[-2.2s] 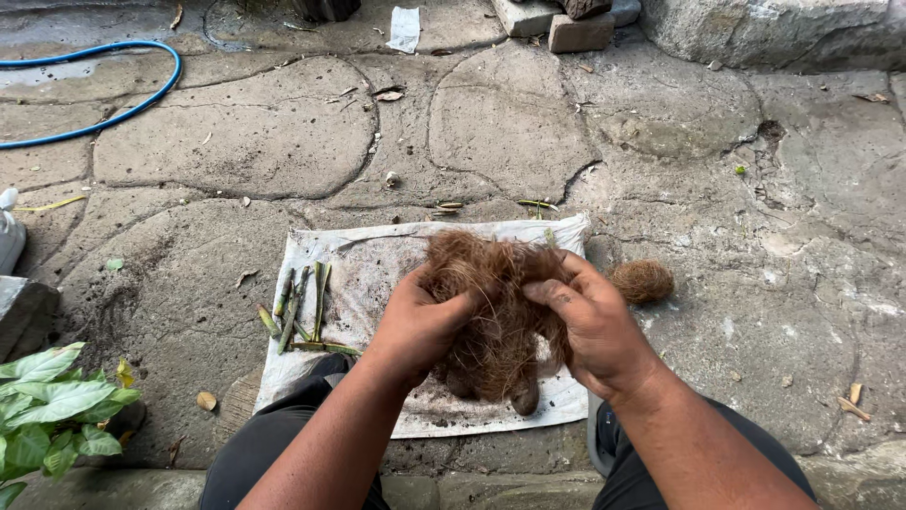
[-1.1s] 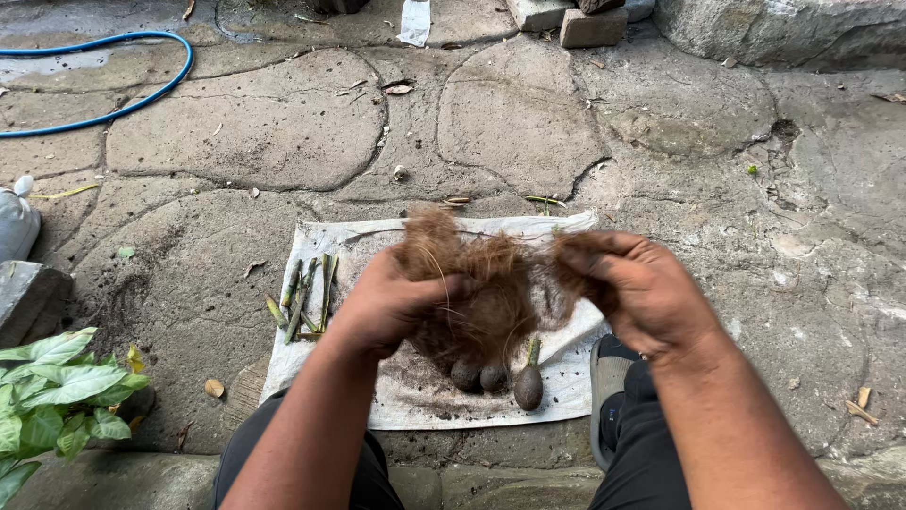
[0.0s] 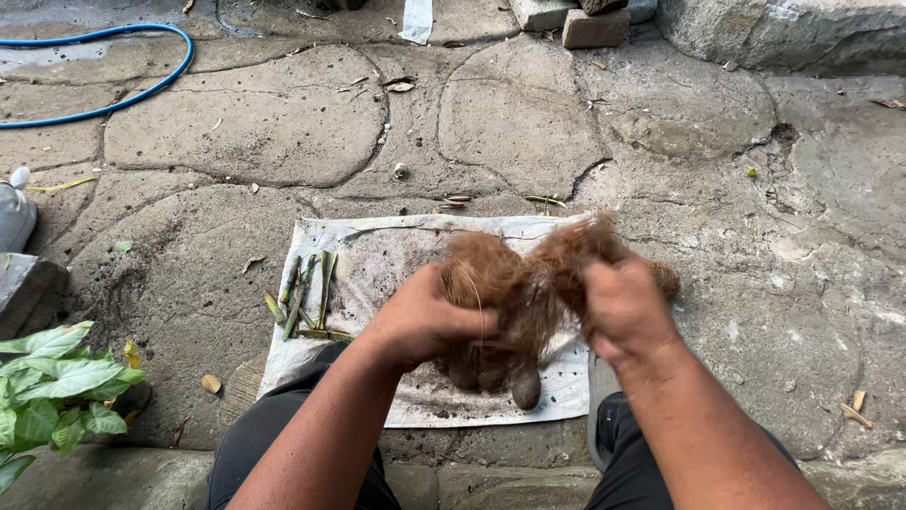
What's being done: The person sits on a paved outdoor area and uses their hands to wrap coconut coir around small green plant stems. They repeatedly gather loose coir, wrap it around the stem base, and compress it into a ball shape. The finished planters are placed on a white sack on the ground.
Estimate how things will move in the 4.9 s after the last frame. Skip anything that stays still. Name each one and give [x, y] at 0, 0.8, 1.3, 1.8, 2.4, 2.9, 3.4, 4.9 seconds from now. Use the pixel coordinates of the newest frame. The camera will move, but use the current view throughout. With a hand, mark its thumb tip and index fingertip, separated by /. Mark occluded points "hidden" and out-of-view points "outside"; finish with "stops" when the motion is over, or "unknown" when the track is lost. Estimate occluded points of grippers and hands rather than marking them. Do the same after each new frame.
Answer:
loose brown coconut coir bunch: [512, 283] [500, 260] [541, 254] [511, 269] [502, 268] [500, 289] [493, 282] [524, 255]
left hand: [493, 326]/[484, 292] [482, 285]/[476, 254] [451, 296]/[451, 271] [502, 317]/[467, 252] [478, 264]/[473, 249] [476, 282]/[476, 265] [467, 262]/[470, 262] [512, 293]/[497, 257]
right hand: [580, 248]/[568, 234] [505, 285]/[505, 260] [609, 218]/[610, 201] [517, 269]/[520, 253] [524, 272]/[522, 255] [530, 276]/[530, 259] [532, 267]/[535, 249] [532, 259]/[522, 253]

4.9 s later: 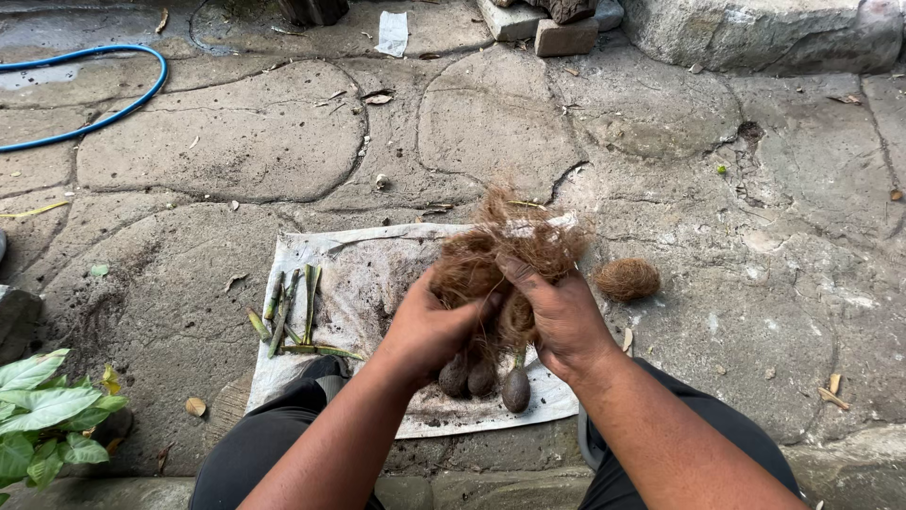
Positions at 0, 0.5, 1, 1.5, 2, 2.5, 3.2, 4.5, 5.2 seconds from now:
loose brown coconut coir bunch: [503, 262] [476, 254] [475, 274] [462, 281] [462, 286] [467, 279] [460, 301] [460, 311] [487, 305]
left hand: [492, 300]/[477, 265] [468, 278]/[437, 260] [471, 288]/[461, 262] [434, 263]/[433, 248] [435, 265]/[424, 243] [458, 276]/[434, 245] [447, 288]/[428, 254] [452, 291]/[441, 275] [499, 305]/[497, 289]
right hand: [510, 266]/[500, 260] [502, 280]/[499, 255] [492, 292]/[486, 268] [496, 314]/[489, 292] [502, 314]/[487, 299] [491, 288]/[488, 275] [503, 271]/[496, 264] [526, 264]/[523, 259] [508, 303]/[504, 282]

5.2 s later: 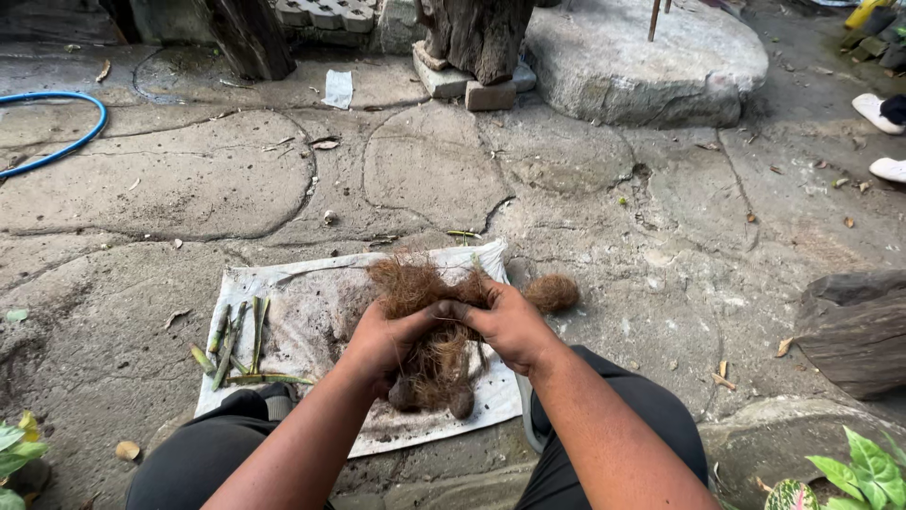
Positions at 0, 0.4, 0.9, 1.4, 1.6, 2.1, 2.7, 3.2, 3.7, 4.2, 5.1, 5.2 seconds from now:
loose brown coconut coir bunch: [429, 309] [421, 313] [427, 312] [419, 298] [417, 296] [409, 300] [413, 301] [414, 301] [411, 306] [416, 304] [421, 313] [420, 312]
left hand: [440, 307]/[438, 296] [429, 307]/[428, 296] [442, 301]/[437, 292] [433, 287]/[428, 274] [427, 293]/[421, 277] [414, 288]/[407, 279] [424, 293]/[422, 283] [415, 297]/[412, 279] [399, 297]/[396, 282] [416, 295]/[411, 284] [432, 314]/[434, 301] [431, 314]/[433, 301]
right hand: [448, 305]/[444, 289] [456, 294]/[451, 285] [447, 295]/[444, 283] [449, 289]/[448, 280] [436, 301]/[437, 287] [449, 287]/[445, 288] [443, 283]/[443, 276] [482, 258]/[479, 252] [439, 296]/[440, 291] [439, 292]/[440, 289] [447, 285]/[436, 284] [449, 283]/[438, 284]

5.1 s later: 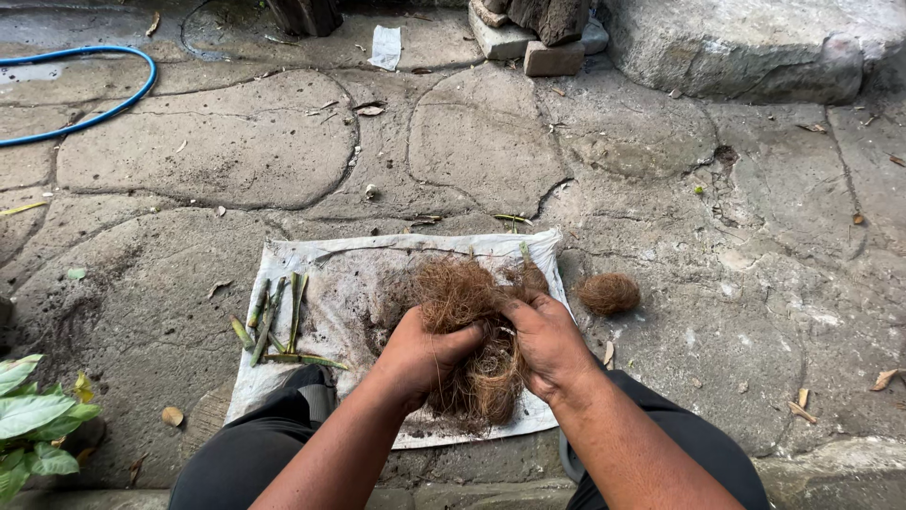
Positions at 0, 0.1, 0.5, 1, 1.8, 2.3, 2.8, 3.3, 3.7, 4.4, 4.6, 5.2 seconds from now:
loose brown coconut coir bunch: [470, 323] [469, 321] [453, 313] [451, 314] [473, 315] [475, 330] [471, 320] [474, 324] [466, 320] stops
left hand: [482, 328]/[484, 310] [482, 327]/[483, 310] [449, 304]/[447, 293] [456, 307]/[451, 283] [489, 319]/[466, 287] [480, 323]/[474, 312] [469, 319]/[459, 290] [464, 314]/[463, 293] [450, 306]/[451, 305] [456, 305]/[452, 297] [453, 300]/[451, 293] [457, 298]/[453, 288]
right hand: [501, 294]/[488, 290] [502, 292]/[490, 290] [496, 286]/[494, 278] [481, 307]/[477, 301] [495, 299]/[491, 280] [514, 277]/[509, 269] [501, 309]/[501, 279] [492, 316]/[495, 287] [492, 323]/[492, 295] [480, 313]/[474, 293] [476, 315]/[470, 295] [490, 304]/[495, 279]

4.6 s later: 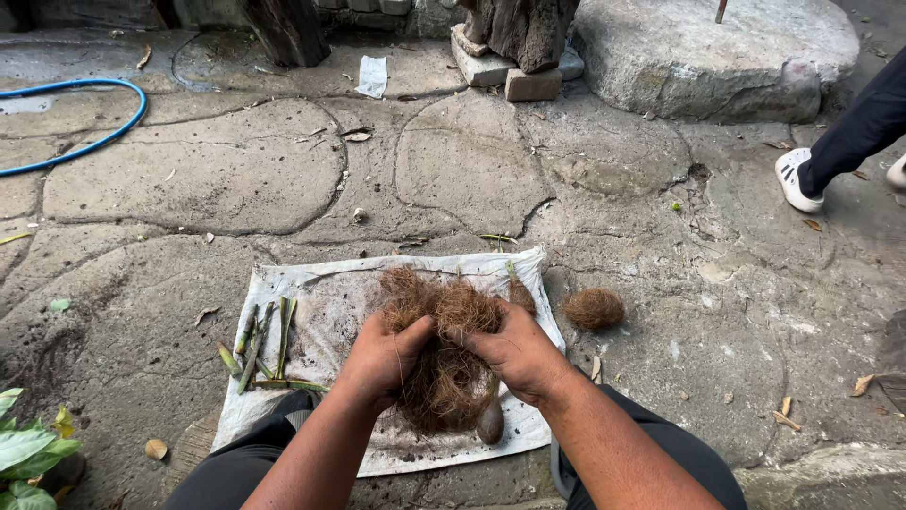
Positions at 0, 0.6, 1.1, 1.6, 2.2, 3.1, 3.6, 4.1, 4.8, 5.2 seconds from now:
loose brown coconut coir bunch: [443, 337] [443, 334] [450, 334] [458, 333] [454, 341] [466, 345] [469, 341] [467, 338] [471, 337] [478, 328]
left hand: [430, 318]/[429, 312] [432, 316]/[430, 306] [448, 340]/[423, 302] [442, 318]/[439, 305] [430, 308]/[433, 298] [460, 321]/[448, 297] [449, 320]/[444, 303] [447, 320]/[451, 313] [467, 327]/[463, 311] [478, 336]/[480, 325]
right hand: [452, 332]/[446, 312] [464, 321]/[471, 296] [460, 328]/[477, 294] [468, 316]/[485, 292] [472, 296]/[466, 291] [478, 296]/[467, 288] [484, 296]/[477, 297] [480, 303]/[465, 299] [482, 298]/[470, 290] [497, 290]/[485, 283]

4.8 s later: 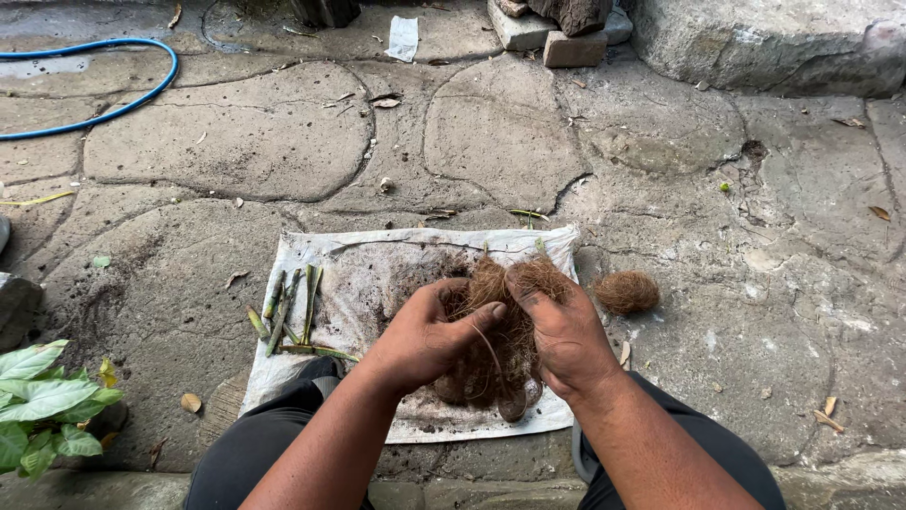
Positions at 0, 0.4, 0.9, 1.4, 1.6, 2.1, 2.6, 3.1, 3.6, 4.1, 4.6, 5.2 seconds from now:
loose brown coconut coir bunch: [503, 319] [510, 310] [496, 320] [482, 331] [479, 327] [493, 316] [511, 308] [497, 317] [489, 323] [467, 282] [475, 296] [487, 293]
left hand: [500, 308]/[495, 292] [511, 318]/[512, 307] [484, 289]/[473, 274] [460, 270]/[471, 274] [444, 263]/[454, 268] [478, 288]/[469, 265] [494, 313]/[483, 289] [451, 289]/[460, 249] [474, 306]/[473, 280] [472, 286]/[464, 262] [478, 294]/[477, 275] [473, 296]/[464, 261]
right hand: [517, 280]/[504, 271] [532, 272]/[519, 264] [506, 288]/[502, 272] [493, 313]/[515, 294] [487, 315]/[504, 302] [505, 292]/[504, 275] [522, 273]/[508, 272] [555, 253]/[531, 259] [517, 275]/[512, 258] [488, 303]/[494, 284] [507, 281]/[503, 274] [512, 283]/[503, 271]

